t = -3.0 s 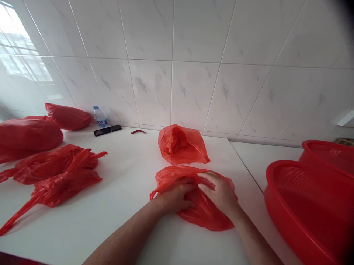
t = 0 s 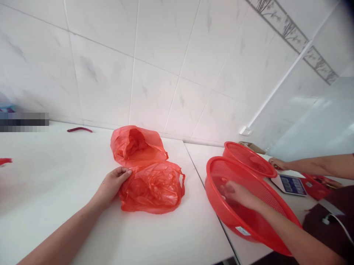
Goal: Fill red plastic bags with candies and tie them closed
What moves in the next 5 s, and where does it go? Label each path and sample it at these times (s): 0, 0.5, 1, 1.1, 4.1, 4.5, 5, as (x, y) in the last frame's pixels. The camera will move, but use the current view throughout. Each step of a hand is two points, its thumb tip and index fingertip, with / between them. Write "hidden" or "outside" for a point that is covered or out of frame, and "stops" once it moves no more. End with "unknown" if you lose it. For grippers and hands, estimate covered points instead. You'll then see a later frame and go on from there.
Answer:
handful of wrapped candies: hidden hidden (222, 173) (214, 163) (151, 194) stops
orange wrapped candy: hidden hidden (219, 188) (219, 188) (215, 172) (160, 183) hidden
left hand: (134, 170)/(130, 176) (134, 170)/(130, 176) (133, 171)/(130, 176) (133, 171)/(129, 176) (132, 173)/(130, 177) (132, 174)/(130, 177) (133, 189)/(135, 170)

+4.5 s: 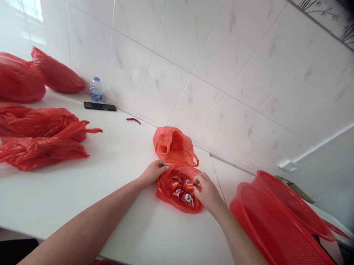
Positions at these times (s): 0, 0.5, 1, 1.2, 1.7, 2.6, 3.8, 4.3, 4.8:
red plastic bag: (180, 190) (182, 190) (193, 185) (187, 187) (180, 187) (184, 197) (184, 199) (183, 197) (181, 195)
handful of wrapped candies: (182, 191) (182, 191) (185, 184) (187, 187) hidden hidden hidden hidden hidden
left hand: (170, 167)/(167, 169) (169, 180)/(171, 165) (167, 172)/(171, 160) (169, 176)/(176, 161) (163, 171)/(171, 160) (186, 184)/(193, 183) (188, 193)/(189, 193) (178, 183)/(181, 188) (176, 180)/(178, 183)
right hand: (198, 188)/(195, 184) (204, 187)/(208, 190) (235, 167)/(234, 170) (216, 168)/(213, 172) (197, 176)/(191, 178) (177, 190)/(184, 169) (191, 176)/(187, 190) (193, 176)/(182, 182) (186, 184)/(184, 180)

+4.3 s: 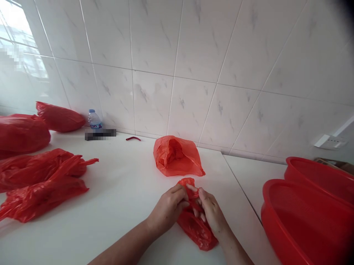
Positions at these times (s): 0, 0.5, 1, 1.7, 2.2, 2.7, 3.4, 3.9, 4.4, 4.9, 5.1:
red plastic bag: (195, 217) (192, 215) (195, 212) (201, 192) (183, 216) (102, 173) (94, 163) stops
red plastic bag: (178, 156) (178, 156) (178, 156) (178, 156) (178, 156) (178, 156) (178, 156) (180, 158) (188, 161) stops
red plastic bag: hidden hidden hidden hidden hidden hidden hidden hidden (185, 163) (180, 168) (177, 168)
left hand: (184, 201)/(188, 208) (182, 198)/(184, 202) (183, 196)/(185, 202) (172, 182)/(174, 183) (177, 206)/(189, 195) (97, 170)/(100, 158) (169, 175)/(172, 162) (160, 170)/(158, 157) (168, 172)/(167, 157) (169, 174)/(170, 159) (166, 171)/(166, 159)
right hand: (199, 190)/(189, 199) (195, 200)/(192, 195) (204, 188)/(200, 186) (227, 184)/(222, 181) (194, 197)/(190, 195) (198, 189)/(196, 189) (177, 177)/(174, 169) unknown

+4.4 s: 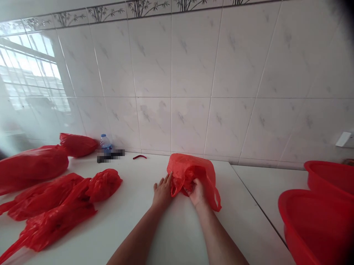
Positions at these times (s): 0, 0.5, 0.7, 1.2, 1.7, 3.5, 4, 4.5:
red plastic bag: (194, 177) (193, 179) (192, 178) (180, 168) (176, 168) stops
red plastic bag: (191, 179) (185, 185) (182, 186) (190, 198) (203, 204) (198, 208) (192, 215) (197, 209)
left hand: (175, 189)/(172, 173) (176, 192)/(175, 176) (172, 189)/(172, 176) (171, 183)/(165, 171) (174, 190)/(171, 174) (192, 225)/(191, 199) (177, 209)/(181, 211) (170, 195)/(171, 199)
right hand: (191, 178)/(193, 181) (191, 180)/(186, 180) (187, 182)/(186, 181) (196, 192)/(196, 195) (209, 212)/(208, 198) (220, 202)/(215, 200) (206, 213)/(209, 196) (222, 209)/(225, 203)

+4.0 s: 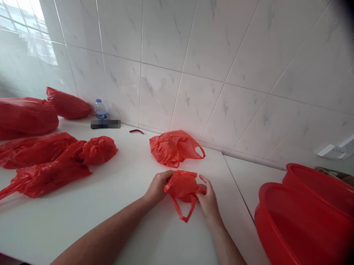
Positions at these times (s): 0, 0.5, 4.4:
red plastic bag: (183, 188) (189, 184) (181, 187)
left hand: (171, 182)/(174, 183) (166, 168)/(166, 172) (175, 178)/(170, 157)
right hand: (195, 188)/(200, 176) (210, 187)/(213, 183) (192, 204)/(188, 180)

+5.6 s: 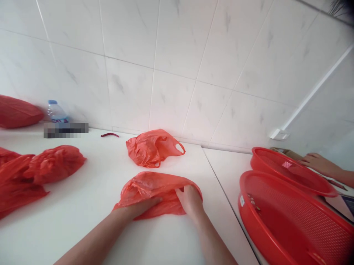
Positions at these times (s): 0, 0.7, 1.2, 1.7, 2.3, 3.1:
red plastic bag: (160, 194) (165, 191) (165, 190) (166, 192) (168, 196) (177, 197)
right hand: (178, 189)/(178, 198) (173, 197)/(175, 183) (174, 202)/(176, 179) (176, 192)/(174, 188) (175, 195)/(180, 181) (174, 195)/(166, 188)

